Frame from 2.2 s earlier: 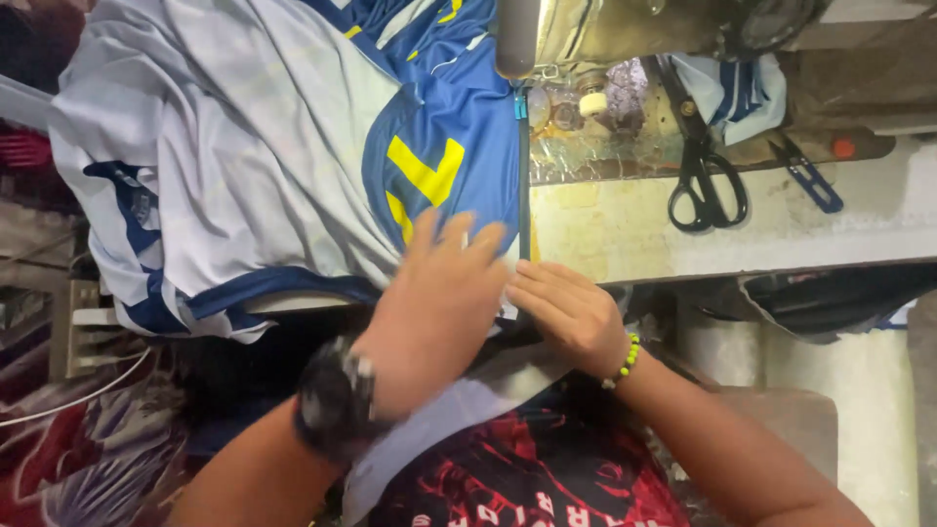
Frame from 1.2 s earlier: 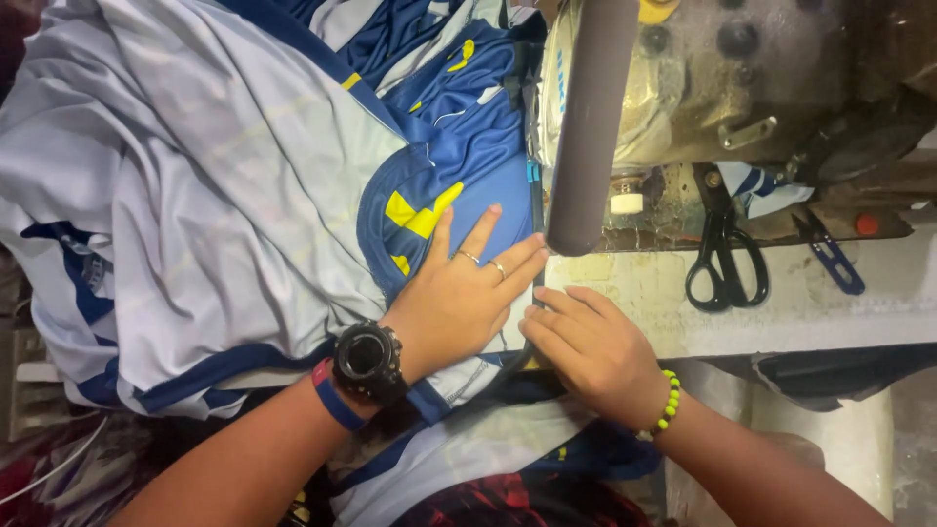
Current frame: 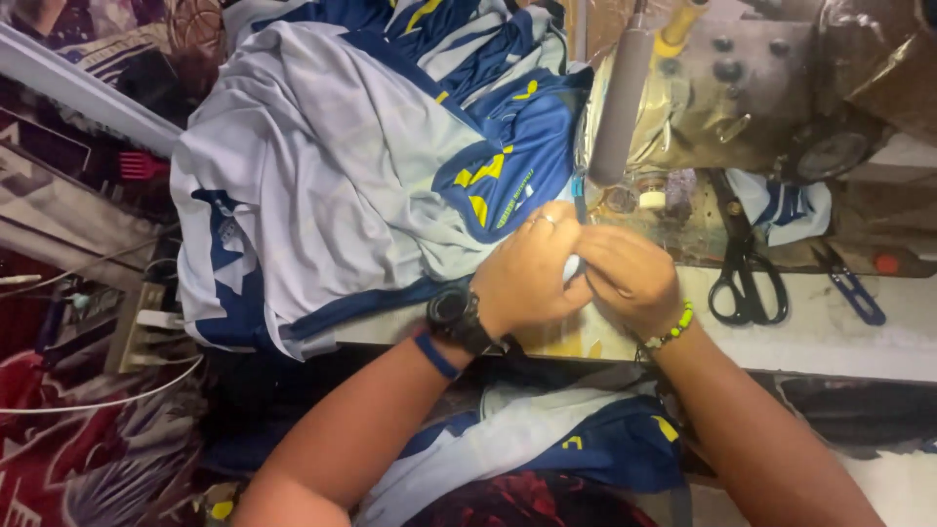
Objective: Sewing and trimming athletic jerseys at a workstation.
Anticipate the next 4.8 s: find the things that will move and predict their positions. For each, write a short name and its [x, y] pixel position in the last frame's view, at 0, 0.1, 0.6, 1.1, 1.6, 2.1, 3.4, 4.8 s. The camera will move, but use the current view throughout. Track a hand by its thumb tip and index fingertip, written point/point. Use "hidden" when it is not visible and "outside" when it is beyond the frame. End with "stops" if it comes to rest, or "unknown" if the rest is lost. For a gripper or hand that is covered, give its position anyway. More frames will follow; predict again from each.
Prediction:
blue and white jersey: [381, 176] [375, 173] [374, 182] [353, 178] [361, 195] [365, 225] [366, 182] [365, 185]
left hand: [578, 269]/[580, 234] [570, 236]/[575, 213] [552, 273]/[569, 242] [561, 231]/[566, 190] [434, 348]/[440, 344] [507, 378]/[528, 391] [532, 271]/[575, 234] [547, 207]/[568, 193]
right hand: [579, 255]/[569, 246] [584, 258]/[580, 251] [557, 280]/[563, 263] [567, 237]/[569, 218] [543, 268]/[529, 249] [580, 251]/[575, 241] [564, 281]/[558, 274] [576, 232]/[569, 227]

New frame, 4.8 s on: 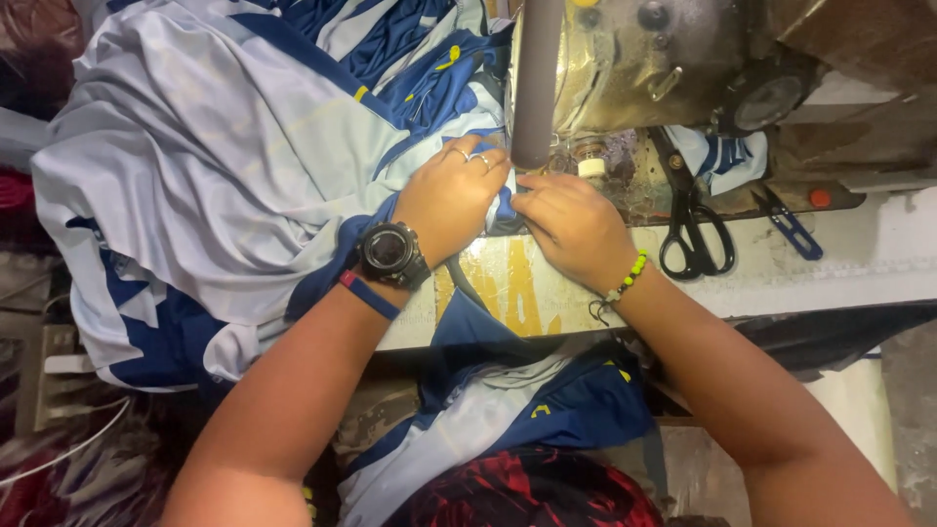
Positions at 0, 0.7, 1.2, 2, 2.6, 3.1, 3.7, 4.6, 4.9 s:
blue and white jersey: [278, 183] [292, 283] [269, 259] [301, 218] [302, 178] [279, 192] [266, 256] [324, 224] [308, 204]
left hand: [486, 182]/[507, 164] [591, 467]/[547, 453] [537, 237]/[537, 226] [515, 270]/[523, 233] [509, 205]/[509, 179] [490, 175]/[503, 135] [590, 506]/[563, 503] [535, 267]/[511, 228] [524, 288]/[533, 245]
right hand: [519, 206]/[511, 201] [519, 280]/[507, 276] [529, 337]/[508, 323] [537, 326]/[516, 309] [519, 249]/[513, 239] [537, 208]/[511, 200] [552, 253]/[512, 239] [556, 358]/[537, 342] [545, 346]/[529, 332]

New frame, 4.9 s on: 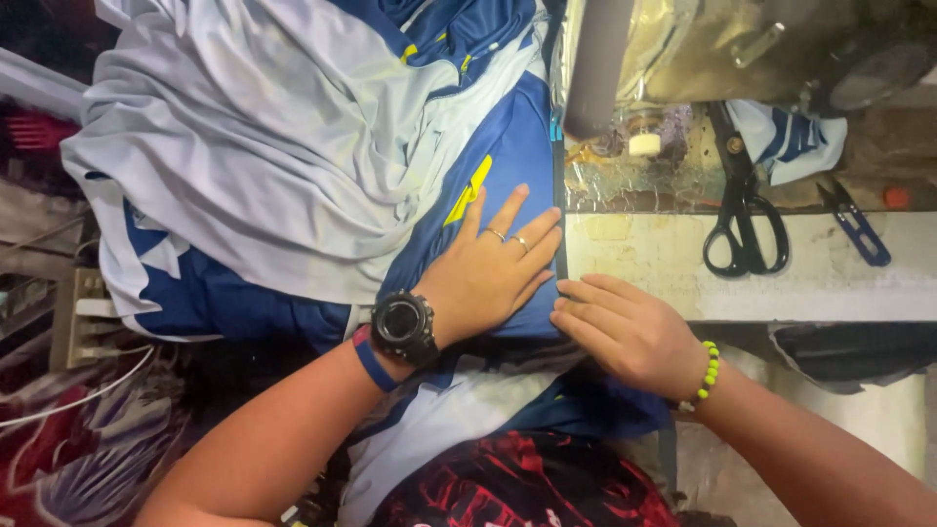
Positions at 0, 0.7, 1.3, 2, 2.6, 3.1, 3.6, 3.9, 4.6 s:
blue and white jersey: [329, 161] [311, 139] [312, 128] [309, 128] [305, 109] [285, 83] stops
blue and white jersey: [505, 398] [505, 398] [515, 382] [519, 372] [534, 329] [511, 377] [463, 450] [437, 400] [369, 267]
left hand: [551, 268]/[565, 223] [544, 196]/[544, 157] [541, 185]/[553, 171] [513, 216]/[554, 201] [507, 149]/[546, 142] [509, 236]/[522, 199] [361, 388]/[408, 411] [266, 235]/[279, 240] [527, 234]/[541, 199]
right hand: [569, 331]/[553, 315] [555, 239]/[544, 231] [563, 247]/[545, 221] [572, 281]/[555, 262] [561, 237]/[554, 218] [604, 244]/[588, 219] [618, 326]/[576, 280] [614, 423]/[630, 420] [495, 286]/[514, 276]

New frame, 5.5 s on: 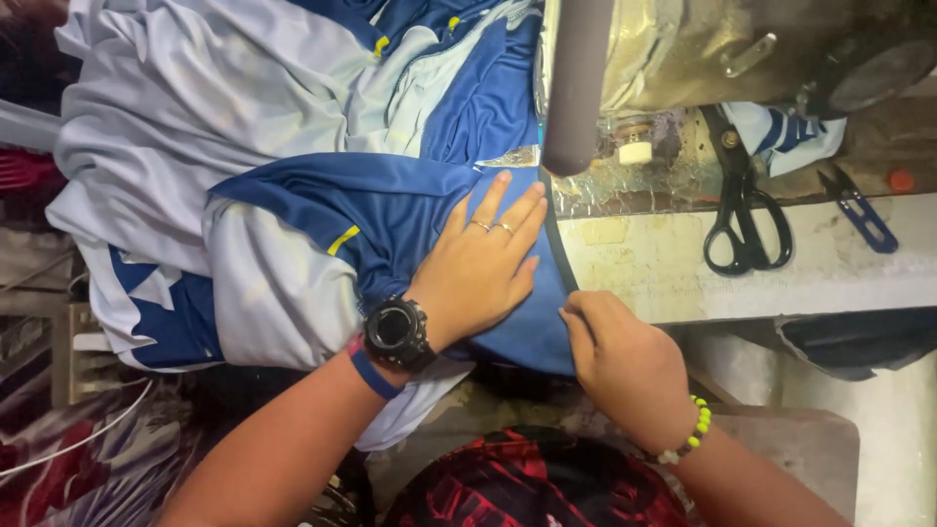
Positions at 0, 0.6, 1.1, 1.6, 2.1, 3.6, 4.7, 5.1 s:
blue and white jersey: [366, 271] [367, 260] [365, 270] [360, 267] [354, 255] [328, 235] [340, 306] [360, 245]
left hand: [533, 259]/[544, 203] [535, 222]/[550, 167] [556, 252]/[538, 191] [553, 254]/[550, 199] [539, 262]/[558, 218] [455, 240]/[440, 224] [554, 441]/[522, 466] [491, 303]/[501, 315]
right hand: [570, 316]/[570, 310] [571, 292]/[569, 281] [588, 313]/[562, 307] [566, 316]/[562, 306] [552, 309]/[549, 289] [561, 186]/[543, 177] [554, 375]/[537, 354] [561, 360]/[538, 343]

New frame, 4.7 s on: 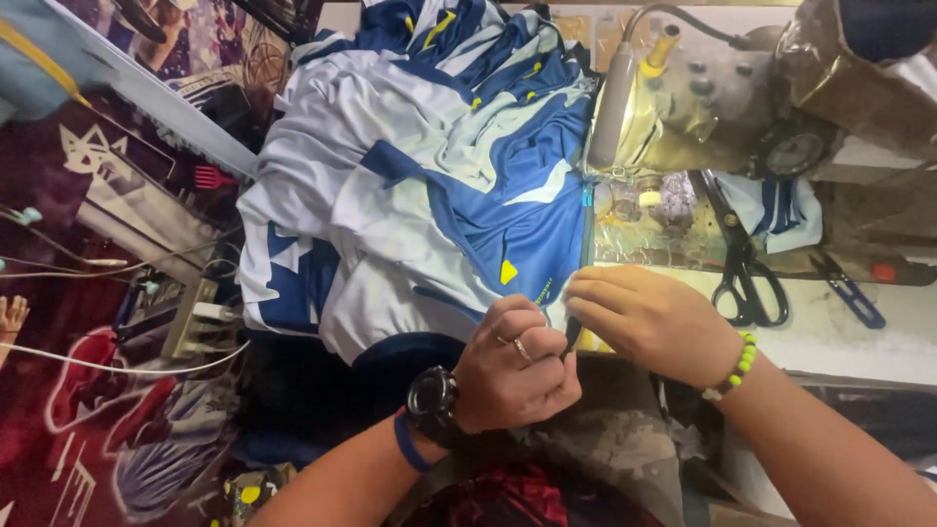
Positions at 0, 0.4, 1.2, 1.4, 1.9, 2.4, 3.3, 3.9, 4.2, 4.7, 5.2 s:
blue and white jersey: [447, 242] [454, 228] [457, 225] [458, 222] [449, 218] [446, 222] [449, 227] [451, 219] [452, 226] [456, 222] [451, 218]
left hand: [574, 352]/[548, 370] [536, 282]/[542, 291] [574, 313]/[594, 281] [570, 301]/[596, 270] [572, 254]/[595, 228] [571, 232]/[580, 220] [558, 142]/[566, 113] [568, 251]/[560, 265] [596, 245]/[592, 219] [566, 229]/[573, 232] [565, 283]/[581, 254]
right hand: [578, 316]/[567, 307] [583, 342]/[567, 327] [583, 345]/[572, 331] [576, 329]/[571, 318] [573, 278]/[573, 265] [578, 250]/[576, 245] [600, 224]/[575, 219] [586, 230]/[578, 223] [599, 242]/[596, 238] [608, 215]/[602, 215] [576, 297]/[578, 276]

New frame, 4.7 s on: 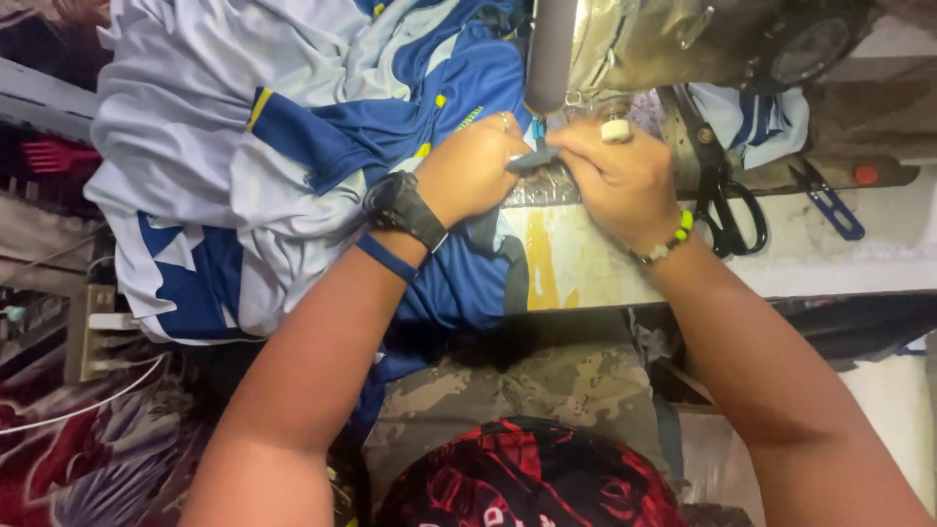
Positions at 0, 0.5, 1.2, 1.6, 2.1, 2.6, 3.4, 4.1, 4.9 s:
blue and white jersey: [373, 183] [366, 178] [361, 177] [363, 178] [369, 176] [372, 211] [376, 202] [370, 199] [370, 192]
left hand: [510, 170]/[518, 173] [516, 236]/[530, 199] [521, 172]/[528, 137] [520, 178]/[525, 132] [378, 286]/[390, 287] [448, 338]/[472, 348] [474, 320]/[492, 315] [538, 186]/[551, 163] [520, 200]/[532, 195]
right hand: [556, 152]/[548, 152] [528, 258]/[527, 232] [525, 199]/[530, 172] [527, 195]/[531, 161] [508, 218]/[500, 199] [545, 201]/[522, 193] [519, 190]/[519, 158] [558, 181]/[560, 178] [535, 232]/[527, 222]

